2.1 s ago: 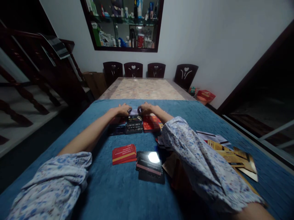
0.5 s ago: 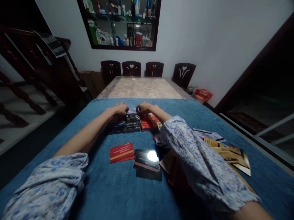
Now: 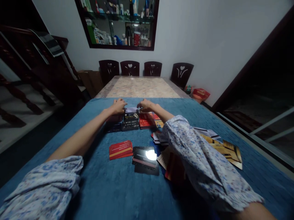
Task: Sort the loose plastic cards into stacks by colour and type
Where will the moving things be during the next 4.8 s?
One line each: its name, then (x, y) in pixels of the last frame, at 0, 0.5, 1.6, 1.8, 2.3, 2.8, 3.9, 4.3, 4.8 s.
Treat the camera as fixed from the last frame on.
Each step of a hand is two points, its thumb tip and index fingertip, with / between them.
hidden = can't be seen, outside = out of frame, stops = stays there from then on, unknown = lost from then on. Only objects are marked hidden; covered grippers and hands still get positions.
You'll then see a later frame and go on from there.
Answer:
red card with gold stripe: (120, 149) (120, 149) (120, 149) (120, 149) (121, 150) (121, 150) (120, 146) (121, 145) (121, 142)
left hand: (124, 110)/(127, 108) (127, 112)/(129, 114) (124, 136)/(129, 135) (121, 144)/(124, 143) (119, 155)/(121, 151) (119, 157)/(121, 157) (110, 148)/(118, 141) (112, 148)/(118, 138) (113, 148)/(117, 135)
right hand: (141, 110)/(137, 108) (145, 111)/(144, 113) (142, 131)/(140, 131) (132, 139)/(130, 138) (126, 154)/(125, 148) (128, 154)/(126, 151) (131, 143)/(124, 137) (131, 142)/(123, 136) (129, 145)/(122, 134)

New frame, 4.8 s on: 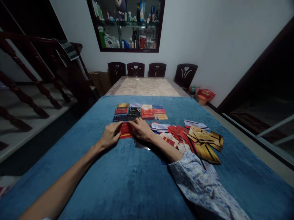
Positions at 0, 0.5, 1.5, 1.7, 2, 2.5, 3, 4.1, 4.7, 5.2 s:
red card with gold stripe: (126, 128) (125, 127) (136, 119) (141, 115) (145, 112) (147, 113) stops
left hand: (120, 132)/(123, 123) (120, 132)/(123, 123) (131, 123)/(133, 115) (136, 120)/(138, 112) (141, 116)/(142, 111) (143, 118)/(144, 115) (143, 118)/(144, 115) (143, 118)/(145, 116) (143, 116)/(145, 117) (141, 122)/(144, 123)
right hand: (132, 130)/(127, 122) (132, 132)/(129, 122) (142, 123)/(140, 116) (146, 119)/(145, 113) (151, 116)/(149, 111) (152, 118)/(150, 113) (153, 118)/(150, 113) (152, 118)/(150, 114) (152, 115)/(151, 115) (153, 119)/(151, 120)

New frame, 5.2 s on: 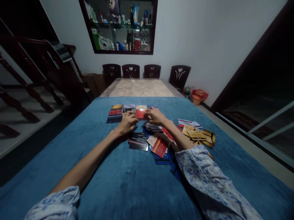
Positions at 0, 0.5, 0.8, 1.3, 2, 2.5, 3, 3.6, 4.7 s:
black card with pink stripe: (138, 139) (138, 139) (136, 138) (136, 137) (136, 135) (134, 134) (132, 132) stops
left hand: (136, 122)/(138, 124) (130, 135)/(134, 136) (130, 142)/(135, 139) (130, 143)/(135, 139) (128, 138)/(134, 136) (127, 133)/(130, 132) (124, 133)/(129, 129) (125, 136)/(129, 127) (126, 136)/(130, 125)
right hand: (148, 119)/(145, 120) (143, 130)/(142, 132) (140, 142)/(139, 137) (143, 146)/(137, 136) (141, 138)/(140, 137) (141, 133)/(136, 132) (140, 132)/(135, 127) (140, 132)/(134, 125) (139, 135)/(136, 125)

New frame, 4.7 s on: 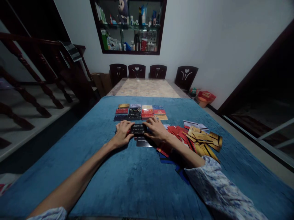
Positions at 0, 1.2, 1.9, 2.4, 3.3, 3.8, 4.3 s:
black card with pink stripe: (138, 129) (134, 114) stops
left hand: (132, 134)/(136, 124) (128, 119)/(131, 112) (128, 119)/(131, 113) (128, 119)/(131, 114) (129, 119)/(131, 115) (129, 119)/(131, 115) (129, 117)/(130, 114)
right hand: (144, 134)/(142, 124) (140, 119)/(139, 112) (138, 118)/(137, 112) (139, 120)/(138, 114) (139, 119)/(137, 115) (139, 119)/(137, 115) (142, 115)/(139, 112)

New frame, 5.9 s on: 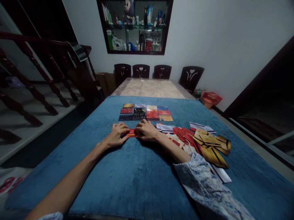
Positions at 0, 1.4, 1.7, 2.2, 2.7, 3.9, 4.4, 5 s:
red card with gold stripe: (131, 133) (130, 130) (130, 129) (130, 130) (130, 129) (134, 124) (145, 116) (152, 113)
left hand: (130, 136)/(131, 134) (123, 129)/(128, 128) (123, 129)/(129, 126) (123, 132)/(129, 125) (123, 132)/(128, 124) (130, 129)/(133, 120) (140, 121)/(142, 112) (147, 117)/(148, 112)
right hand: (136, 137)/(136, 133) (135, 128)/(134, 129) (137, 128)/(132, 125) (138, 129)/(133, 124) (138, 130)/(133, 123) (143, 126)/(139, 119) (152, 118)/(149, 112) (158, 117)/(155, 110)

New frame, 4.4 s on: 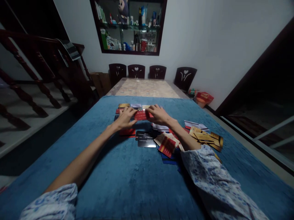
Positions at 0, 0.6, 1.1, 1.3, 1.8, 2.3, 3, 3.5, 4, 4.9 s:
red card with gold stripe: (141, 116) (148, 112) stops
left hand: (136, 121)/(138, 112) (143, 117)/(144, 111) (144, 117)/(146, 113) (144, 118)/(146, 115) stops
right hand: (148, 118)/(145, 112) (154, 116)/(151, 110) (154, 117)/(152, 112) (155, 118)/(152, 114) (155, 117)/(151, 113) (153, 116)/(150, 114) (155, 118)/(151, 114) (154, 117)/(150, 115) stops

